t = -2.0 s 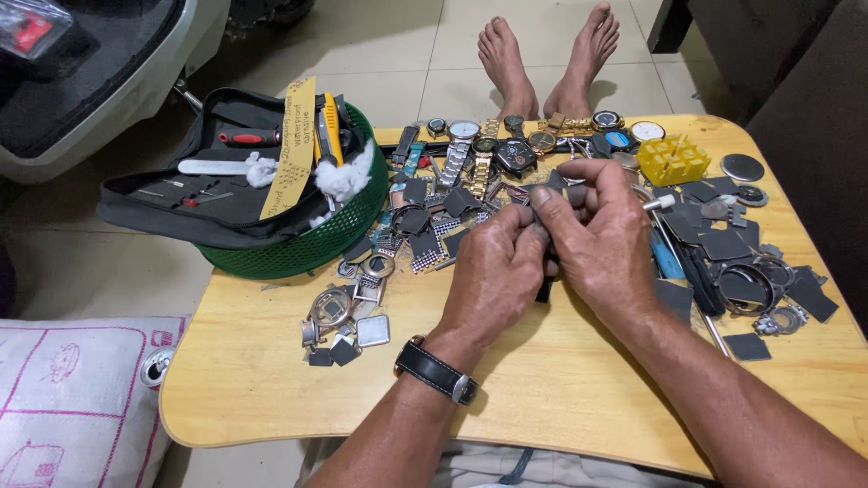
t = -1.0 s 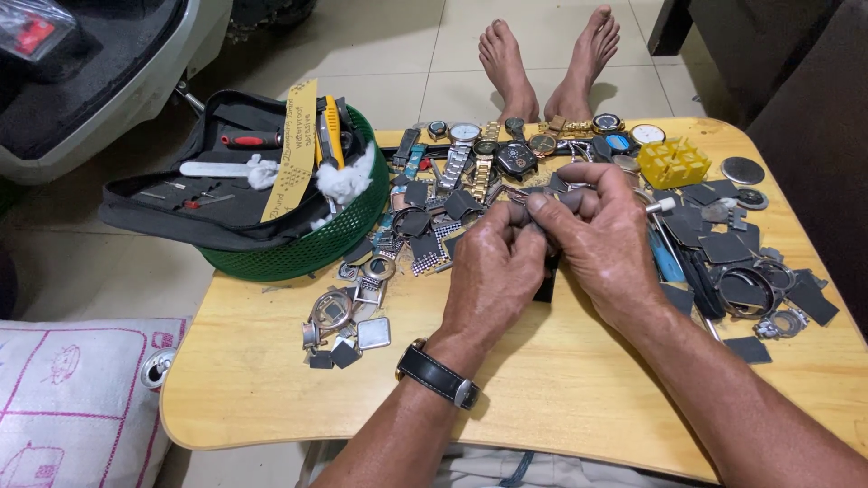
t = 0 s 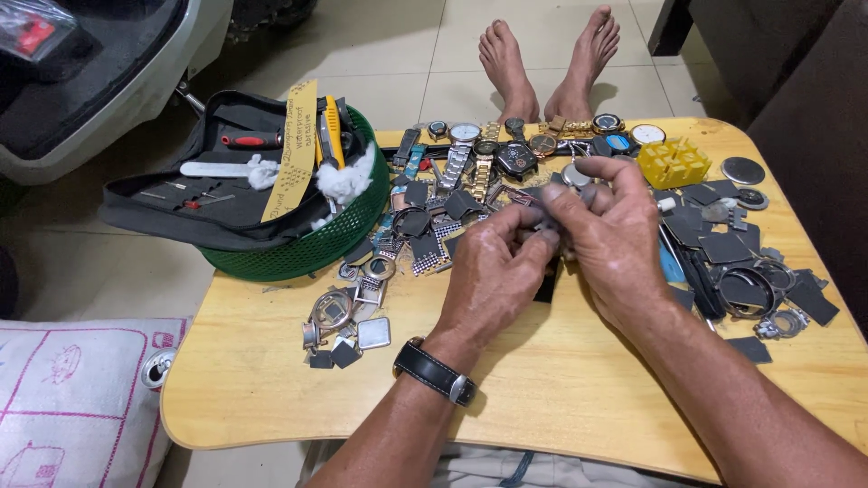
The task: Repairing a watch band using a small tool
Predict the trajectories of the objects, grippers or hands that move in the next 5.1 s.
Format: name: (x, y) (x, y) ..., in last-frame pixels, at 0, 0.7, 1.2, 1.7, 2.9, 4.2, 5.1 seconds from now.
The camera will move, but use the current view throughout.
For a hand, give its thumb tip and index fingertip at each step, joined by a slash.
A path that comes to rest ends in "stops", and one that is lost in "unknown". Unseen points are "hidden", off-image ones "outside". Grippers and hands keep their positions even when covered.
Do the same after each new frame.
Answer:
small silver metal watch band piece: (545, 226) (542, 228) (547, 215) (516, 203) (525, 214) (555, 219) (530, 218)
left hand: (545, 241)/(558, 230) (546, 241)/(557, 235) (530, 227)/(546, 228) (511, 213)/(529, 218) (521, 220)/(543, 204) (545, 232)/(564, 237) (527, 227)/(546, 231)
right hand: (548, 186)/(581, 162) (548, 191)/(578, 163) (574, 178)/(587, 165) (545, 188)/(547, 170) (537, 192)/(534, 178) (571, 181)/(574, 167) (539, 201)/(549, 175)

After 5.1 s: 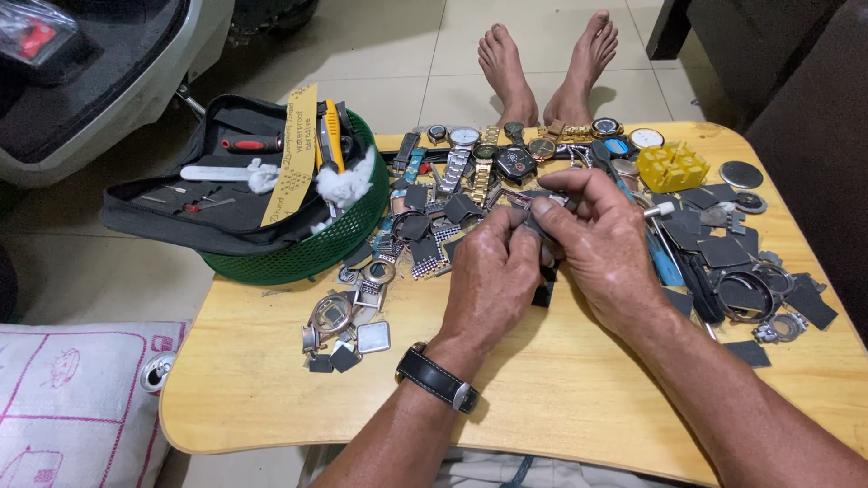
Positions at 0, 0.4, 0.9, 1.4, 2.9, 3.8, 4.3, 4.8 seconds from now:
small silver metal watch band piece: (530, 224) (549, 225) (541, 227) (539, 228) (540, 226) (550, 231) (553, 229) (558, 226)
small dark gray sandpaper piece: (540, 205) (550, 202) (546, 211) (542, 208) (548, 204) (549, 202) (549, 204) (558, 198)
left hand: (527, 233)/(546, 237) (534, 235)/(554, 241) (533, 235)/(551, 240) (538, 241)/(556, 234) (540, 233)/(557, 239) (535, 243)/(554, 241) (546, 239)/(556, 244) (549, 243)/(558, 244)
right hand: (538, 207)/(549, 181) (567, 190)/(576, 170) (547, 199)/(558, 180) (547, 199)/(580, 151) (545, 200)/(557, 179) (555, 192)/(578, 174) (555, 193)/(580, 173) (569, 189)/(586, 172)

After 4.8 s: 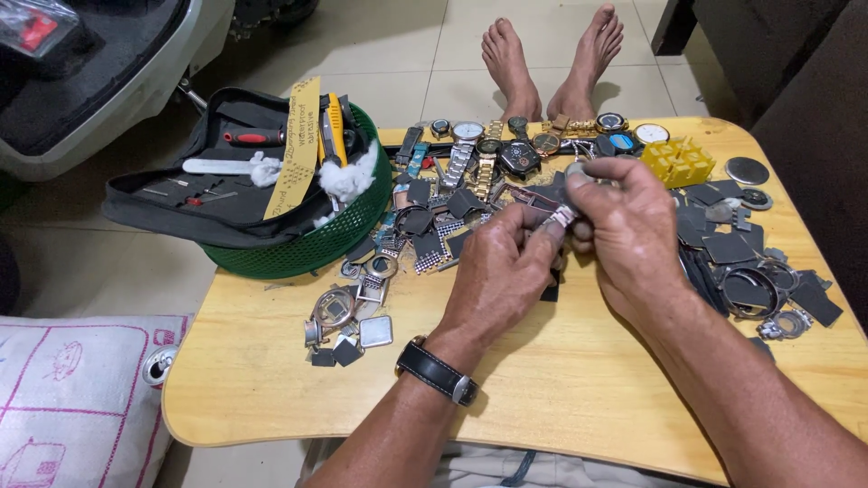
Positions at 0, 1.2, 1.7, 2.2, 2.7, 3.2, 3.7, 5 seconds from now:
small silver metal watch band piece: (563, 217) (539, 216) (538, 209) (526, 204) (527, 208) (529, 212) (530, 216) (544, 214)
small dark gray sandpaper piece: (563, 188) (544, 203) (558, 187) (549, 194) (542, 210) (536, 214) (537, 209) (556, 188)
left hand: (554, 234)/(562, 235) (529, 226)/(542, 234) (531, 219)/(546, 226) (512, 214)/(530, 216) (531, 218)/(549, 195) (523, 230)/(547, 225) (525, 226)/(545, 225) (533, 220)/(544, 225)
right hand: (575, 179)/(592, 163) (549, 190)/(573, 166) (547, 185)/(563, 163) (556, 186)/(563, 168) (548, 185)/(562, 172) (540, 196)/(561, 172) (545, 193)/(567, 171) (559, 186)/(575, 167)

